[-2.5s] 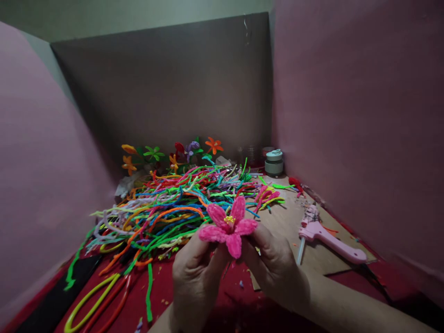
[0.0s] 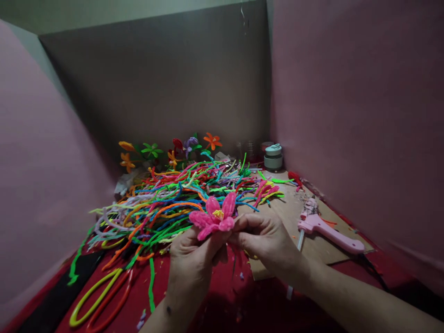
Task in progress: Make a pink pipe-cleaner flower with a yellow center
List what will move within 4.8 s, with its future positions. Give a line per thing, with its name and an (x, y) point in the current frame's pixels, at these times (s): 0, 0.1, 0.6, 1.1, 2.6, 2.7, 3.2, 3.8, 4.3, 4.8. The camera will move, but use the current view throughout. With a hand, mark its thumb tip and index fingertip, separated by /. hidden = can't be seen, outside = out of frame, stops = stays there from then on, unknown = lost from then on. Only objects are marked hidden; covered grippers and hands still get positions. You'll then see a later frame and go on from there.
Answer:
pink pipe-cleaner flower with yellow center: (216, 219) (216, 222) (225, 225) (222, 222) (195, 201) (197, 201) (201, 202) (201, 203) (210, 207) (209, 207)
small yellow-green thread spool: hidden hidden (256, 257) hidden (223, 219) (222, 219) (233, 224) (234, 227) stops
left hand: (226, 232)/(223, 240) (225, 235)/(222, 242) (226, 239)/(226, 253) (234, 240)/(230, 253) (202, 209)/(204, 204) (203, 210)/(206, 205) (207, 212)/(211, 206) (208, 212)/(212, 209) (213, 217)/(220, 211) (216, 219)/(222, 214)
right hand: (228, 239)/(228, 239) (228, 242)/(226, 240) (233, 245)/(234, 238) (237, 252)/(241, 243) (226, 230)/(223, 203) (224, 231)/(222, 204) (235, 230)/(228, 207) (235, 233)/(228, 217) (236, 230)/(226, 218) (234, 233)/(224, 219)

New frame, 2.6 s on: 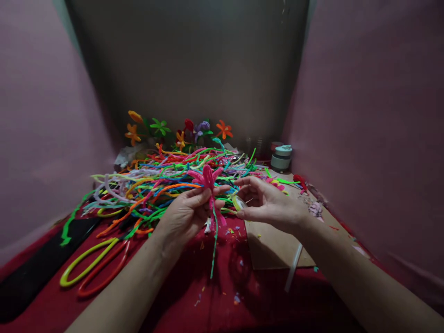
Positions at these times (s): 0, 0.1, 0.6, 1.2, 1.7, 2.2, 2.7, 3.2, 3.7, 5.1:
pink pipe-cleaner flower with yellow center: (208, 182) (210, 183) (213, 184) (213, 185) (220, 191) (220, 191) (216, 188) (215, 188) (218, 189) (225, 194)
small yellow-green thread spool: (237, 203) (235, 204) (245, 211) (245, 213) (244, 212) (243, 213) (244, 211) (244, 212) (244, 212) (251, 215)
left hand: (213, 191)/(217, 187) (215, 192)/(219, 188) (218, 195)/(222, 190) (219, 195)/(223, 193) (222, 202)/(229, 197) (225, 203)/(232, 199) (221, 199)/(226, 198) (221, 198)/(224, 197) (224, 200)/(231, 194) (230, 205)/(235, 202)
right hand: (238, 215)/(236, 189) (236, 215)/(234, 190) (245, 217)/(239, 194) (245, 219)/(238, 203) (245, 217)/(236, 204) (243, 219)/(235, 205) (245, 217)/(236, 202) (246, 217)/(236, 203) (245, 217)/(234, 200) (247, 205)/(250, 208)

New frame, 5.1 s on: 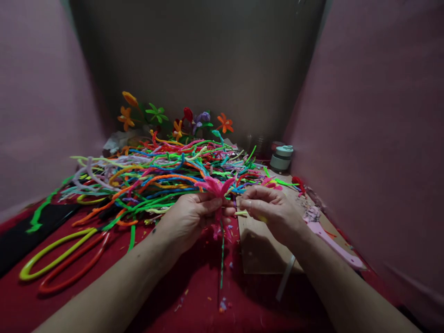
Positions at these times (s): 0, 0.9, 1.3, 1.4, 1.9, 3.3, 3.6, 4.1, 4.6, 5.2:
pink pipe-cleaner flower with yellow center: (219, 190) (232, 196) (232, 195) (231, 195) (236, 201) (240, 193) (244, 195) (240, 192) stops
small yellow-green thread spool: (247, 214) hidden hidden hidden (250, 234) (249, 229) (252, 231) (247, 224) (248, 223) (251, 222)
left hand: (224, 202)/(230, 199) (237, 211)/(238, 207) (234, 210)/(237, 205) (234, 211)/(238, 208) (233, 214)/(232, 224) (234, 209)/(233, 208) (234, 213)/(232, 215) (236, 212)/(234, 212) (231, 206)/(229, 214) (233, 209)/(235, 214)
right hand: (243, 203)/(246, 206) (232, 207)/(236, 212) (233, 206)/(229, 206) (233, 208)/(228, 208) (235, 217)/(235, 218) (236, 207)/(230, 204) (236, 212)/(239, 212) (237, 203)/(236, 205) (238, 212)/(239, 209) (239, 204)/(238, 206)

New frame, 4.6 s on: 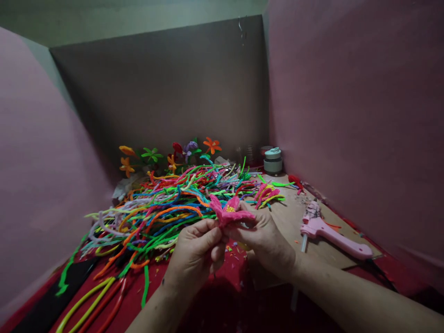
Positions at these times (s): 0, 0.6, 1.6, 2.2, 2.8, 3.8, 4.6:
pink pipe-cleaner flower with yellow center: (229, 212) (230, 211) (207, 201) (209, 203) (218, 202) (217, 204) (211, 199)
small yellow-green thread spool: (240, 239) (242, 238) (217, 231) (225, 231) (225, 230) hidden hidden
left hand: (222, 227)/(224, 235) (226, 228)/(230, 232) (209, 220)/(209, 225) (208, 220)/(208, 232) (213, 223)/(216, 227) (213, 226)/(214, 234) (208, 219)/(211, 229)
right hand: (226, 232)/(228, 229) (227, 224)/(228, 225) (206, 211)/(205, 210) (210, 220)/(209, 221) (212, 219)/(210, 214) stops

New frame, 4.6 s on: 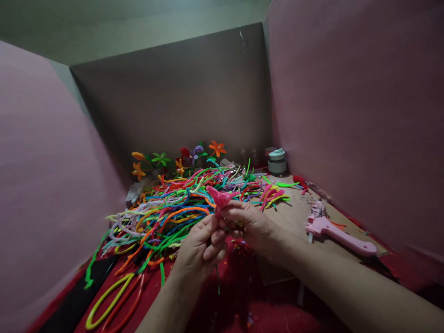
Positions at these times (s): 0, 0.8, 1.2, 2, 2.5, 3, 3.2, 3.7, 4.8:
pink pipe-cleaner flower with yellow center: (220, 200) (218, 202) (220, 202) (220, 201) (225, 204) (230, 200) (229, 202) (225, 201) (224, 199)

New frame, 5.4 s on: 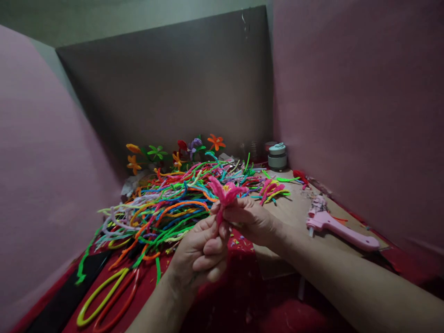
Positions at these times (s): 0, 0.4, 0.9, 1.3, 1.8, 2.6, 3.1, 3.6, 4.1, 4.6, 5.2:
pink pipe-cleaner flower with yellow center: (226, 193) (224, 191) (223, 190) (221, 201) (214, 203) (223, 192) (221, 191) (207, 234) (212, 224) (212, 222) (217, 205)
left hand: (221, 225)/(223, 234) (224, 219)/(229, 228) (223, 217)/(226, 232) (187, 203)/(197, 191) (199, 195)/(203, 195) (223, 213)/(230, 200) (215, 217)/(230, 198) (206, 200)/(213, 194) (194, 199)/(200, 195) (185, 228)/(194, 221) (221, 224)/(226, 220)
right hand: (223, 212)/(214, 214) (223, 209)/(223, 216) (222, 206)/(214, 213) (225, 210)/(216, 209) (224, 210)/(217, 217) (227, 205)/(229, 213) (224, 205)/(223, 216) (215, 242)/(218, 255) (221, 239)/(216, 249) (220, 232)/(218, 241) (221, 223)/(224, 237)

